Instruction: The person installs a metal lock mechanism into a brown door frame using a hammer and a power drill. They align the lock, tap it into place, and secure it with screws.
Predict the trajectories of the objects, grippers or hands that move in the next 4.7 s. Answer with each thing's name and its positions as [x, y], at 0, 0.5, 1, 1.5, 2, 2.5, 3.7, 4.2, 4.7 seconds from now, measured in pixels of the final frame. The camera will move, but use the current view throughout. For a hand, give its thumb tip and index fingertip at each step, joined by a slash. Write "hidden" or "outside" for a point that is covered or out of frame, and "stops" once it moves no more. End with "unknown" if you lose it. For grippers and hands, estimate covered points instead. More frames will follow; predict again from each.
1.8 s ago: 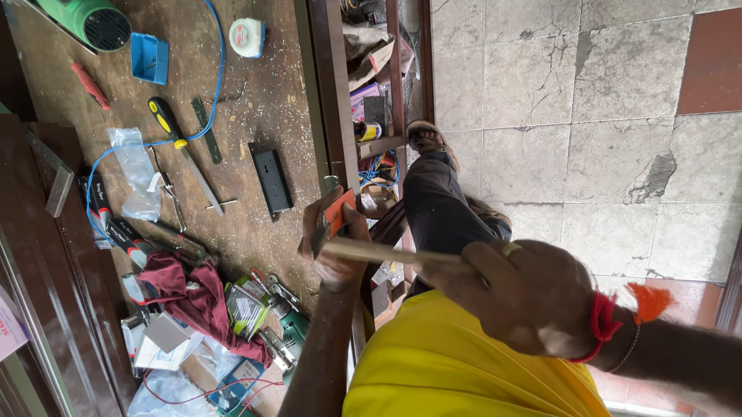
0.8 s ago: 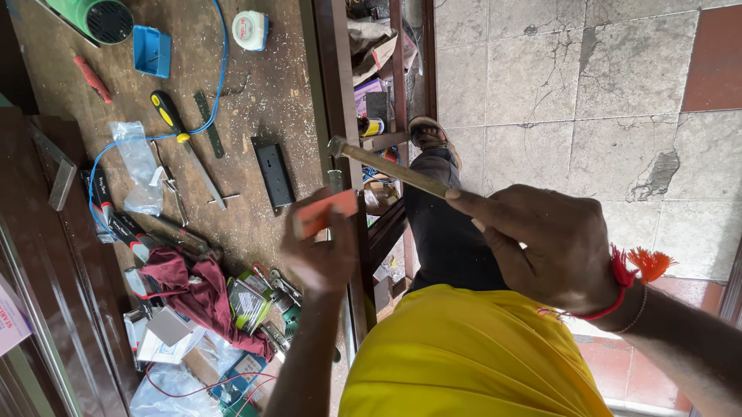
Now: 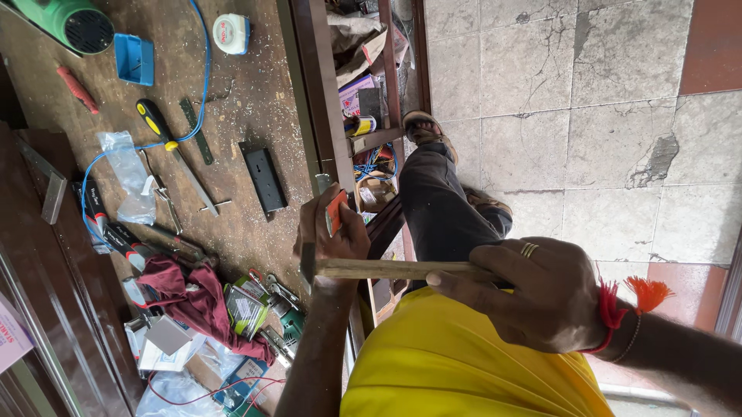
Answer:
wooden-handled hammer: [388, 270] [392, 268] [393, 252] [394, 259] [394, 244] [370, 148] hidden hidden hidden
flat orange blade: [335, 212] [335, 213] [335, 212] [335, 214] [320, 215] [268, 226] hidden hidden hidden
left hand: [338, 200]/[332, 185] [337, 201]/[331, 186] [339, 199]/[332, 189] [339, 201]/[333, 188] [318, 209]/[310, 199] [260, 220]/[257, 219] unknown
right hand: [473, 285]/[435, 274] [476, 283]/[437, 270] [476, 281]/[437, 264] [474, 279]/[434, 266] [477, 258]/[451, 242] [408, 208]/[390, 162] [194, 318]/[183, 295] unknown

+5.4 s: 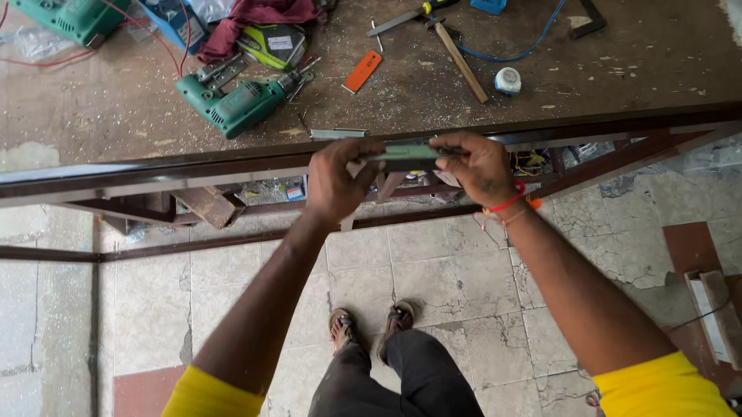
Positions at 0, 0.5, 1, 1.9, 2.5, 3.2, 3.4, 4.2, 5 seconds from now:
black metal mortise lock: [408, 158] [412, 135] [414, 139] [408, 129] [406, 131] [406, 131] [404, 132] [417, 142] [417, 139]
left hand: [379, 163]/[377, 147] [388, 140]/[393, 127] [384, 141]/[388, 131] [374, 135]/[378, 123] [376, 134]/[374, 130] [375, 134]/[375, 128] [375, 132]/[373, 126] stops
right hand: [437, 164]/[432, 144] [441, 134]/[438, 121] [439, 132]/[437, 120] [438, 128]/[432, 117] [440, 130]/[431, 122] [436, 129]/[430, 119] [425, 152]/[427, 140] [423, 163]/[419, 163] [424, 161]/[420, 158]

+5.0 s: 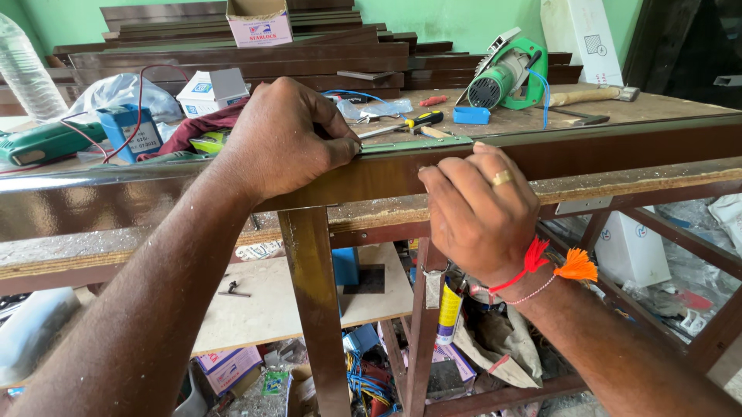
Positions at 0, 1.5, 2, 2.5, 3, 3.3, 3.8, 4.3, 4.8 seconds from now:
black metal mortise lock: [413, 145] [398, 143] [391, 143] [399, 142] stops
left hand: [344, 150]/[341, 145] [336, 149]/[340, 137] [332, 139]/[335, 132] [337, 146]/[338, 134] [329, 150]/[328, 138] [330, 151]/[328, 137] [328, 149]/[326, 136] stops
right hand: [437, 185]/[427, 174] [462, 136]/[456, 124] [469, 133]/[452, 121] [472, 135]/[459, 123] [468, 139]/[456, 131] [472, 139]/[456, 130] [476, 132]/[462, 120] [470, 134]/[456, 123] [471, 135]/[460, 123]

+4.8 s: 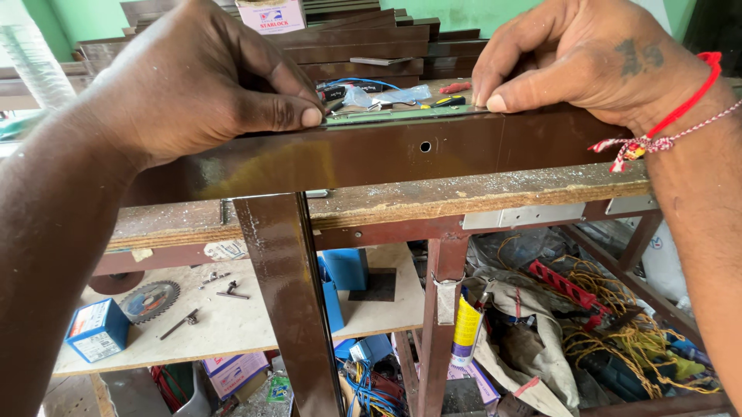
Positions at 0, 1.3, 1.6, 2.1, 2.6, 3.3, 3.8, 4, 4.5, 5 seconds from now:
black metal mortise lock: [399, 115] [432, 101] [442, 96] [403, 115] stops
left hand: [308, 119]/[306, 110] [309, 119]/[307, 104] [310, 118]/[288, 95] [296, 120]/[291, 120] [307, 119]/[309, 107] [314, 118]/[311, 106] [316, 121]/[308, 110] [315, 121]/[309, 108] stops
right hand: [497, 108]/[482, 91] [547, 80]/[531, 78] [539, 97]/[532, 82] [515, 99]/[503, 96] [499, 90]/[477, 80] [497, 72]/[479, 64] [486, 106]/[474, 93] [486, 106]/[474, 90] [493, 102]/[474, 87] [498, 104]/[478, 86]

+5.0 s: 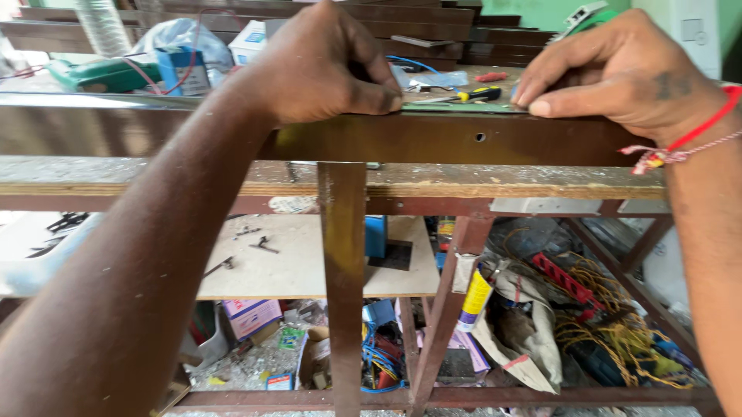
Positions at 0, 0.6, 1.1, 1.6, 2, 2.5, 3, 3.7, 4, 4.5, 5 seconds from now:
black metal mortise lock: [459, 108] [459, 108] [461, 111] [464, 155] [474, 215] [475, 196] [450, 150] [460, 149] stops
green power drill: hidden hidden hidden [205, 98] [205, 98] [205, 98] [185, 132] outside hidden outside outside
left hand: [391, 105]/[388, 92] [392, 105]/[387, 97] [393, 115]/[399, 98] [408, 199]/[406, 164] [418, 263]/[432, 214] [431, 250]/[452, 210] [270, 194]/[268, 156] outside [650, 145]/[661, 253] unknown
right hand: [546, 109]/[531, 92] [544, 109]/[533, 96] [541, 115]/[529, 101] [503, 175]/[488, 135] [504, 226]/[505, 206] [492, 189]/[478, 167] [433, 146]/[451, 169] outside unknown

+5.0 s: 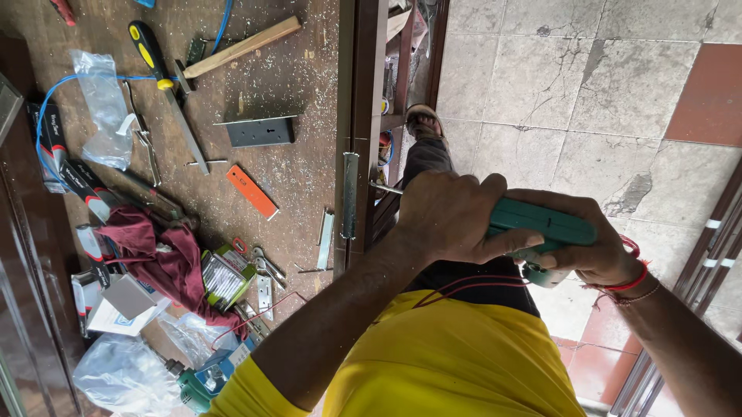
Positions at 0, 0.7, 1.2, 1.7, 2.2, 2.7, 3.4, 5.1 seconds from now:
left hand: [535, 243]/[483, 205] [531, 240]/[475, 208] [533, 234]/[474, 209] [531, 235]/[473, 213] [530, 235]/[470, 209] [533, 219]/[462, 221] [529, 215]/[463, 227] unknown
right hand: [546, 263]/[513, 200] [536, 266]/[510, 204] [524, 262]/[511, 201] [533, 263]/[515, 201] [531, 262]/[514, 201] [528, 253]/[506, 200] [522, 245]/[496, 201] unknown

